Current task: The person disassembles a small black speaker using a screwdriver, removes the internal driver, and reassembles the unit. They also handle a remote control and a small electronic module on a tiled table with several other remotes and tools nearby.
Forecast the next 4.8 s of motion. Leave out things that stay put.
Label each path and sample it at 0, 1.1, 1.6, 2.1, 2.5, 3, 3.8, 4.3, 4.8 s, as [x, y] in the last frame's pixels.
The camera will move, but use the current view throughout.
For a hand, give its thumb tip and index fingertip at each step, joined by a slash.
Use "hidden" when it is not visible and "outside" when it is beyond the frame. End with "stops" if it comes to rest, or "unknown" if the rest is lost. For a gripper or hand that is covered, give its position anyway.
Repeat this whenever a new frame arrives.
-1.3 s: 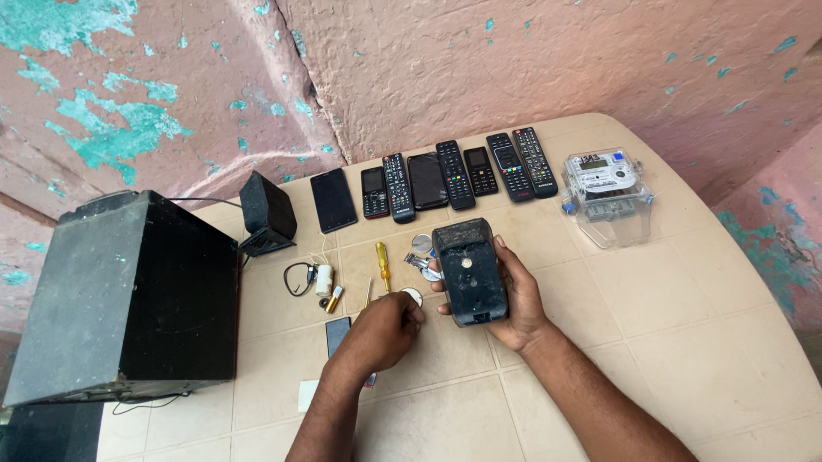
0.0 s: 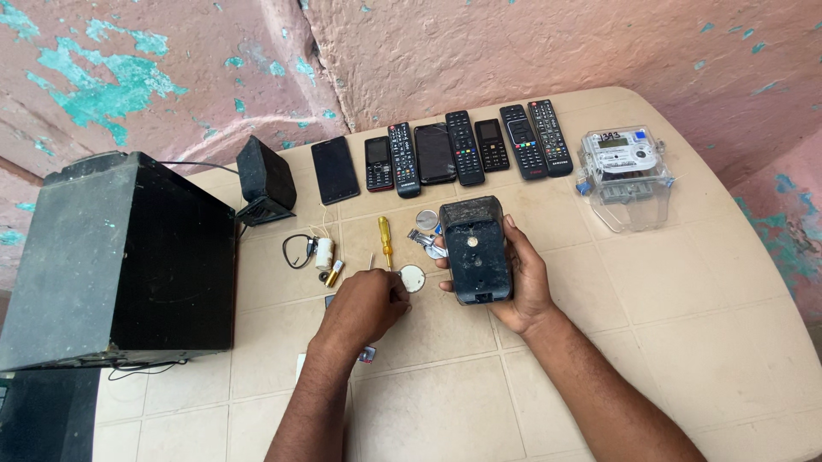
yellow-handled screwdriver: [371, 263] [371, 263] [371, 263] [371, 263] [371, 263] [382, 275] [499, 284] [520, 283] [538, 293]
left hand: [402, 309]/[398, 302] [463, 310]/[467, 298] [474, 301]/[472, 289] [395, 272]/[388, 254] [331, 292]/[321, 286] [371, 295]/[357, 294] [452, 308]/[437, 275] [471, 305]/[460, 276] [478, 312]/[478, 279]
right hand: [510, 215]/[456, 217] [515, 219]/[464, 218] [513, 224]/[462, 221] [517, 224]/[463, 218] [512, 226]/[457, 217] [518, 223]/[462, 217] [522, 221]/[470, 211] stops

